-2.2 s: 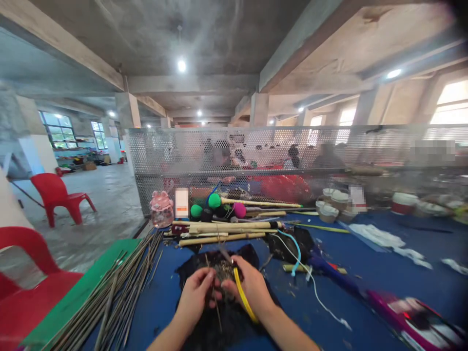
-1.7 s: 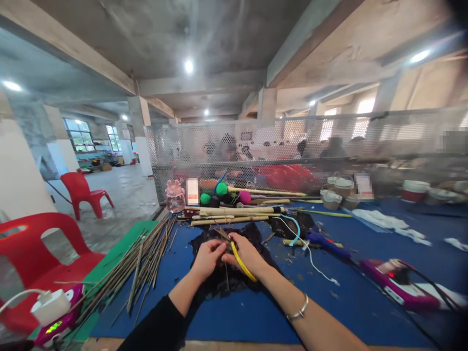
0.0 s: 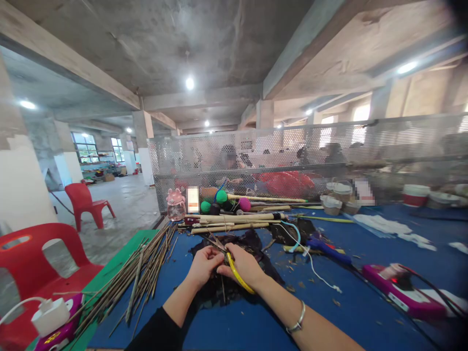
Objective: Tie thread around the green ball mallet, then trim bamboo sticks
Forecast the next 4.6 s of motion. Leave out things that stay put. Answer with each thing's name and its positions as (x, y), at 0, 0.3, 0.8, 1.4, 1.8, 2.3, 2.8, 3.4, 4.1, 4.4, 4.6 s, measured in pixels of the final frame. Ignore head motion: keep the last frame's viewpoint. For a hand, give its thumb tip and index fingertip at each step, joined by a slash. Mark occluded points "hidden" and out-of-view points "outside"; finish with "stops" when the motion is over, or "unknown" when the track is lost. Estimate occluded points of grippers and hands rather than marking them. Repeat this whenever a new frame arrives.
left hand: (225, 254)/(221, 257) (224, 253)/(221, 258) (224, 252)/(218, 258) (221, 250)/(222, 252) (222, 251)/(224, 255) (217, 245)/(215, 254) (220, 248)/(220, 251) (224, 253)/(227, 251) stops

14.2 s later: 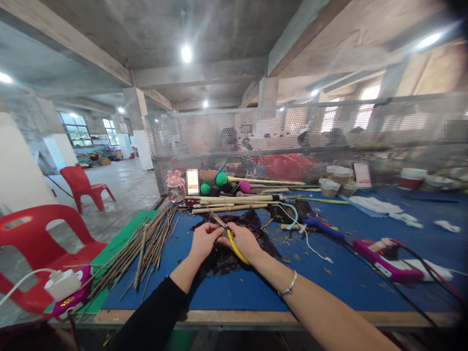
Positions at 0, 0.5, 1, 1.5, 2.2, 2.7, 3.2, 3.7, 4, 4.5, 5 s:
left hand: (223, 229)/(220, 231) (222, 227)/(223, 229) (224, 230)/(224, 230) (222, 229)/(223, 229) (225, 230)/(224, 229) (224, 230)/(222, 230) (224, 228)/(224, 229) (222, 226)/(222, 225) (224, 229)/(227, 227) (225, 229)/(229, 226) (226, 229)/(225, 228)
right hand: (219, 238)/(226, 233) (219, 237)/(227, 231) (220, 241)/(226, 230) (220, 237)/(228, 231) (217, 244)/(225, 226) (219, 241)/(226, 230) (219, 239)/(227, 231) (221, 239)/(228, 227) (218, 243)/(225, 227) (218, 244)/(225, 223) (218, 243)/(223, 229)

